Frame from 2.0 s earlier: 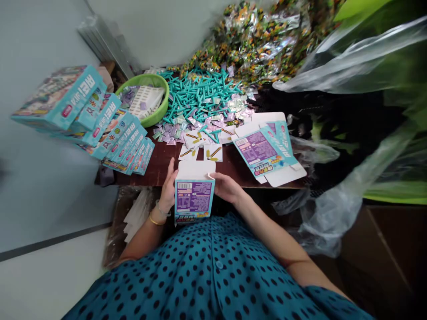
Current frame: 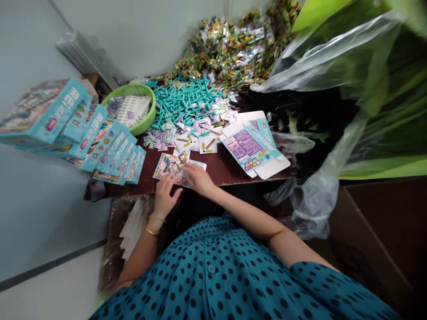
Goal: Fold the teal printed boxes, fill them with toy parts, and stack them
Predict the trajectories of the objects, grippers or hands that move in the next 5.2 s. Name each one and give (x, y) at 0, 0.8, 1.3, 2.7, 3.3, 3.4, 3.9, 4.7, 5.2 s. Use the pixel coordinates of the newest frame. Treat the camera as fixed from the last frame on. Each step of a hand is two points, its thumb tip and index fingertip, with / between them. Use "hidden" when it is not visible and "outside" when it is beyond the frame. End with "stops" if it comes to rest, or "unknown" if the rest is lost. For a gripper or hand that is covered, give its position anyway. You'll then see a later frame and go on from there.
teal printed box: (176, 170) (165, 175) (174, 180) (161, 176) (164, 179) (164, 179) (171, 169) (167, 160) (167, 160)
white pickaxe picture card: (208, 144) (208, 160) (217, 175) (183, 110) (195, 137) (191, 137) (214, 125) hidden hidden
black studded baseplate: hidden hidden hidden hidden hidden hidden hidden (287, 113) (176, 162)
left hand: (181, 188)/(178, 176) (151, 184)/(158, 176) (164, 185)/(170, 181) (141, 182)/(152, 178) (147, 186)/(157, 180) (146, 184)/(156, 178) (187, 186)/(191, 177) (205, 170)/(207, 166) (167, 163)/(172, 158)
right hand: (185, 171)/(179, 163) (203, 180)/(203, 165) (229, 173)/(228, 175) (186, 119)/(181, 120) (197, 140)/(194, 138) (193, 136)/(191, 135) (221, 129)/(217, 127) (332, 95)/(327, 100) (200, 113)/(197, 112)

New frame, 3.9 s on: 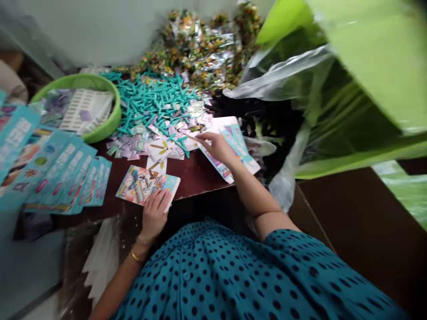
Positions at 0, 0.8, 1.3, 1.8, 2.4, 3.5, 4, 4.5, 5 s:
teal printed box: (147, 187) (140, 175) stops
black studded baseplate: hidden (257, 125) (152, 179) (156, 180) (161, 176) (187, 185) (186, 175) (189, 181) (190, 193)
teal toy pickaxe: hidden hidden hidden hidden (156, 174) (190, 179) (185, 171) hidden hidden
clear bag of colorful bricks: hidden hidden hidden hidden hidden hidden (223, 93) (183, 183) (188, 195)
left hand: (167, 205)/(171, 194) (186, 186)/(188, 180) (141, 181)/(147, 174) (145, 181)/(151, 172) (165, 179)/(168, 175) (194, 184)/(191, 180) (192, 176)/(191, 174) unknown
right hand: (199, 139)/(195, 137) (291, 112)/(286, 116) (176, 121)/(172, 119) (205, 99)/(204, 105) (170, 194)/(164, 191) (213, 88)/(211, 92) (234, 89)/(237, 77) (187, 209)/(180, 199) (196, 202)/(195, 186)

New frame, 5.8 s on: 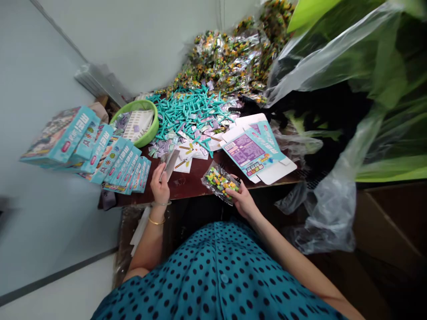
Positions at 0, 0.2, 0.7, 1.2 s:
teal printed box: (170, 164) (178, 171) stops
black studded baseplate: (222, 183) (210, 184) hidden hidden
clear bag of colorful bricks: (221, 182) (209, 183) (212, 184) (203, 178)
left hand: (166, 172)/(168, 163) (174, 180)/(176, 171) (195, 184)/(196, 173) (190, 183)/(192, 173)
right hand: (225, 190)/(230, 175) (216, 190)/(218, 173) (217, 188)/(224, 170) (202, 176)/(208, 161)

